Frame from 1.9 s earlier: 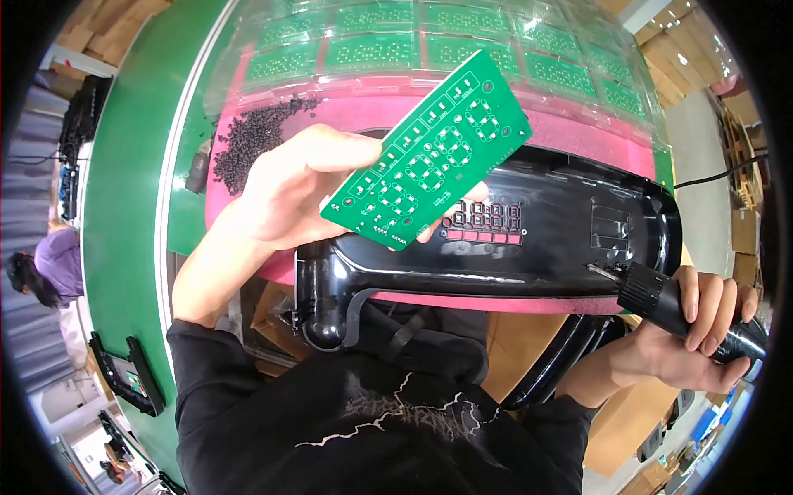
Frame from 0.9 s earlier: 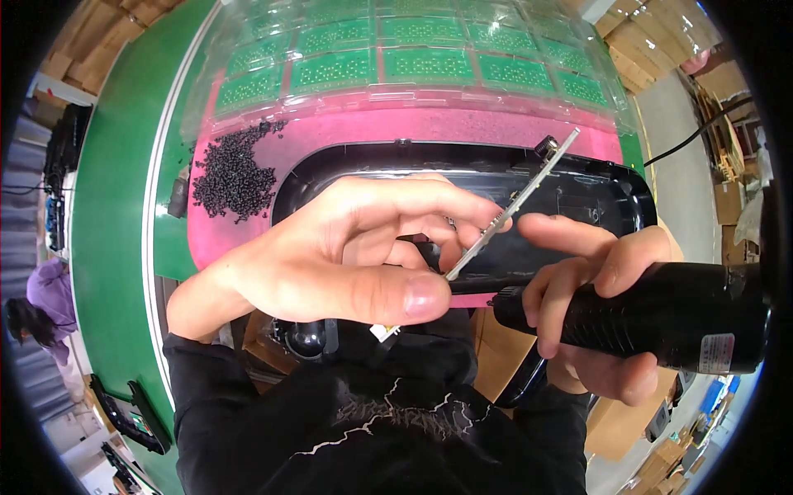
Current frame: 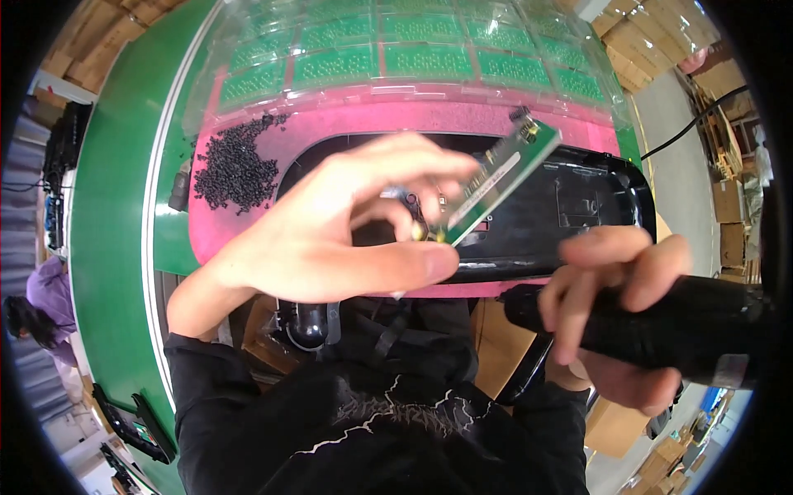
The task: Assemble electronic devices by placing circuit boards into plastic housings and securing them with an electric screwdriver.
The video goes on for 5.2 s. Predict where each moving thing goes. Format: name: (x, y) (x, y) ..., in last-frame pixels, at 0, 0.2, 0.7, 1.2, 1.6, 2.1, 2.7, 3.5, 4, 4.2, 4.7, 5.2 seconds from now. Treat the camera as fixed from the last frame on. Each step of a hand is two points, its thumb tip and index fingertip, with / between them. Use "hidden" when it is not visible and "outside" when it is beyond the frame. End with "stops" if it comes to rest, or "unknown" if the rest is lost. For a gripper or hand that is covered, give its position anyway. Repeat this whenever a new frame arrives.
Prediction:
green circuit board: (486, 188) (459, 193) (456, 209) (457, 208) (457, 206) (456, 204) (456, 201) (439, 200) stops
black electric screwdriver: (650, 324) (668, 302) (651, 204) (612, 153) (605, 149) (613, 159) (608, 148) (581, 141) (581, 135) (580, 135) (608, 154) (559, 181)
left hand: (436, 257)/(476, 172) (417, 234)/(449, 147) (422, 233)/(449, 172) (419, 232)/(448, 172) (418, 233)/(449, 167) (418, 229)/(447, 163) (417, 228)/(444, 162) (393, 226)/(397, 167) (392, 229)/(398, 169) (391, 231)/(400, 171) (389, 231)/(393, 171) (397, 227)/(387, 194)
right hand: (648, 410)/(633, 278) (718, 378)/(716, 268) (743, 237)/(694, 130) (691, 150)/(607, 78) (680, 146)/(593, 81) (713, 172)/(640, 84) (678, 157)/(599, 86) (600, 138)/(549, 68) (607, 131)/(550, 69) (602, 129)/(548, 72) (652, 152)/(569, 79) (719, 132)/(640, 65)

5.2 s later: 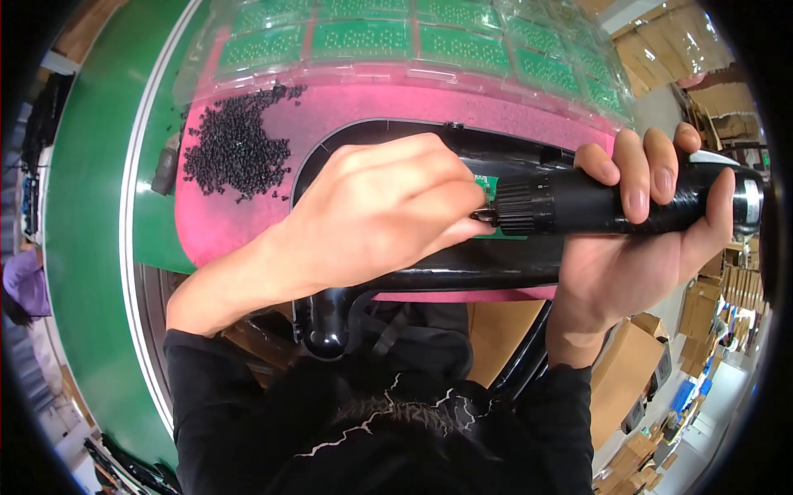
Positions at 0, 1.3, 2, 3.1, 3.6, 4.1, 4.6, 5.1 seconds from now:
black electric screwdriver: (626, 202) (620, 210) (621, 192) (640, 218) (640, 279) (623, 247) (621, 247) (654, 293)
left hand: (465, 225)/(469, 193) (430, 194)/(436, 172) (424, 194)/(427, 175) (446, 214)/(459, 182) (453, 217)/(467, 208) (444, 175)/(455, 163) (440, 209)/(437, 192) (463, 237)/(482, 218)
right hand: (729, 184)/(694, 137) (696, 291)/(641, 138) (663, 212)/(597, 111) (746, 298)/(715, 187) (718, 383)/(719, 263) (655, 310)/(600, 187) (635, 354)/(584, 196) (708, 411)/(728, 300)

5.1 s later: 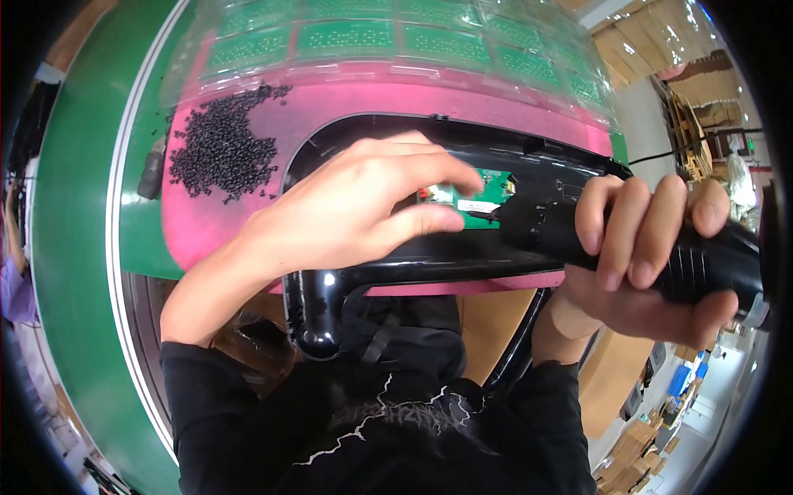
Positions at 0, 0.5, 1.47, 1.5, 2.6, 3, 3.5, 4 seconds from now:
green circuit board: (468, 199) (468, 199) (458, 204) (459, 210) hidden hidden hidden (58, 320)
glossy black plastic housing: (468, 219) (468, 219) (458, 219) (460, 225) hidden hidden (51, 305) (51, 305)
black electric screwdriver: (638, 245) (649, 224) (614, 130) stops
left hand: (444, 217)/(460, 196) (420, 244)/(469, 213) (386, 145)/(387, 123) (388, 146)/(386, 126) unknown
right hand: (719, 348)/(712, 224) (683, 241)/(640, 174) (658, 150)/(643, 141) (659, 170)/(645, 151) (191, 419)/(180, 411) (255, 401)/(239, 395) (486, 328)/(496, 330) (517, 346)/(514, 348)

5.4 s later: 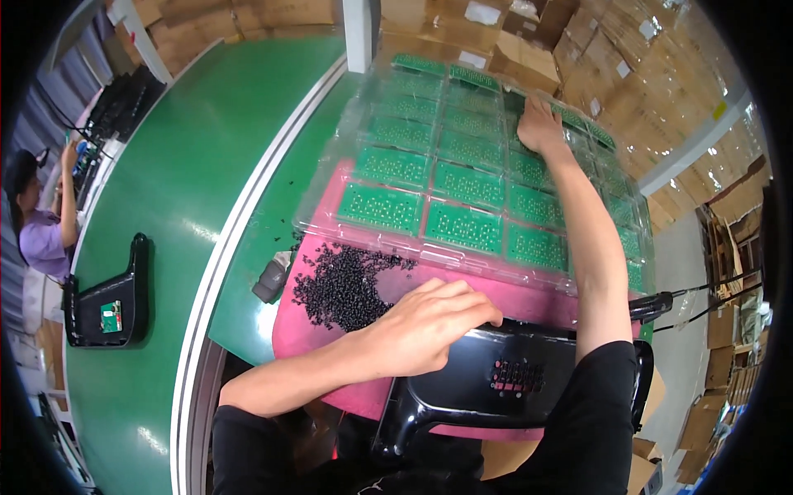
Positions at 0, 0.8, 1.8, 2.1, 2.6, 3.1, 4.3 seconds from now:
black electric screwdriver: (644, 307) (644, 307) (644, 307) (644, 307) (644, 307) (615, 296) (592, 330)
glossy black plastic housing: (508, 377) (489, 360) stops
green circuit board: (527, 105) (537, 282) (471, 346) (470, 345) (487, 349) (507, 332) (507, 332)
left hand: (444, 331)/(490, 318) (501, 346)/(556, 307) (439, 372)/(472, 333) (436, 369)/(471, 329) (437, 368)/(469, 327) (371, 283)/(374, 266) (505, 313)/(514, 302)
right hand: (526, 118)/(527, 101) (596, 333)/(612, 308) (518, 387)/(532, 343) (518, 384)/(532, 340) (521, 384)/(533, 335) (649, 302)/(655, 280) (667, 342)/(651, 274)

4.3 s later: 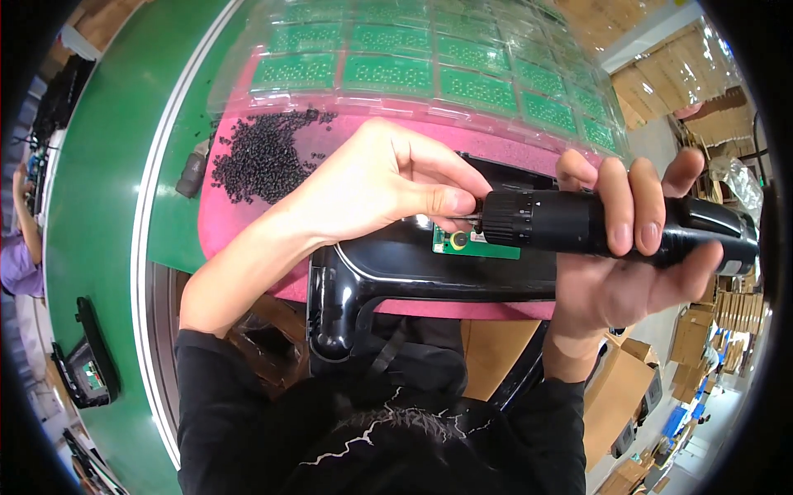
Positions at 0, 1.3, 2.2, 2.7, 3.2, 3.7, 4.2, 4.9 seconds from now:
black electric screwdriver: (619, 226) (629, 188) (630, 149) (610, 136) (614, 168) (570, 162) (546, 137) (523, 109)
left hand: (474, 204)/(485, 188) (482, 184)/(499, 160) (461, 175)/(485, 163) (433, 174)/(468, 171) (464, 189)/(481, 154) (453, 190)/(479, 145) (419, 156)/(425, 132) (405, 180)/(416, 151)
right hand: (718, 258)/(695, 146) (716, 267)/(704, 207) (660, 150)/(637, 125) (629, 126)/(603, 112) (711, 220)/(693, 171) (713, 272)/(691, 178) (605, 137)/(547, 94) (489, 90)/(477, 91)

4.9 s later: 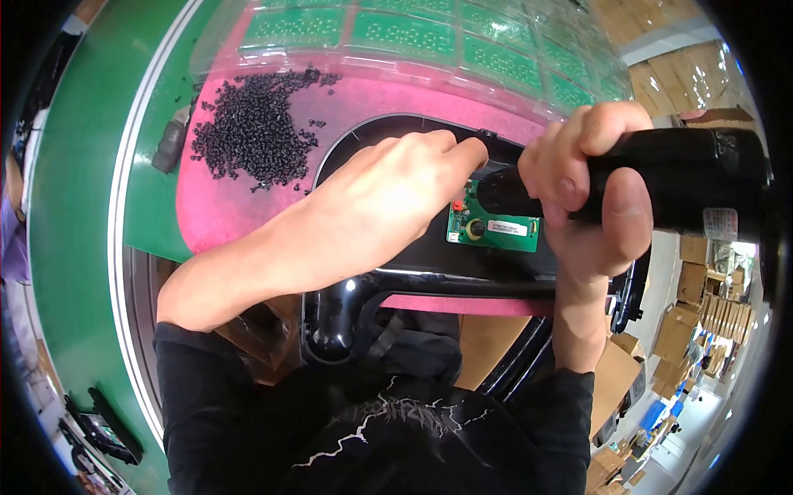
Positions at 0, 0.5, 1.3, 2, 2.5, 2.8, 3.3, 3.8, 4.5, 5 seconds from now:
black electric screwdriver: (626, 183) (651, 250) (656, 284) (652, 299) (677, 344) (688, 314) (685, 293) (652, 177) (629, 164) (629, 164)
glossy black plastic housing: (488, 233) (488, 233) (488, 233) (488, 233) (488, 233) (488, 233) (488, 233) (481, 246) outside (23, 157)
green circuit board: (493, 220) (493, 220) (493, 220) (493, 220) (493, 220) (493, 220) (493, 220) (472, 226) (205, 201) hidden
left hand: (447, 191)/(464, 160) (495, 233)/(520, 198) (488, 204)/(491, 189) (470, 225)/(470, 206) (511, 261)/(518, 236) (527, 309)/(558, 128) (481, 120)/(489, 77) (472, 187)/(479, 155) (76, 303)/(32, 290) unknown
right hand: (625, 182)/(583, 143) (750, 285)/(727, 235) (716, 313)/(686, 254) (645, 374)/(608, 262) (722, 407)/(727, 339) (722, 338)/(700, 284) (702, 305)/(673, 263) (693, 196)/(669, 179) (601, 348)/(595, 348) (568, 343)/(558, 321)

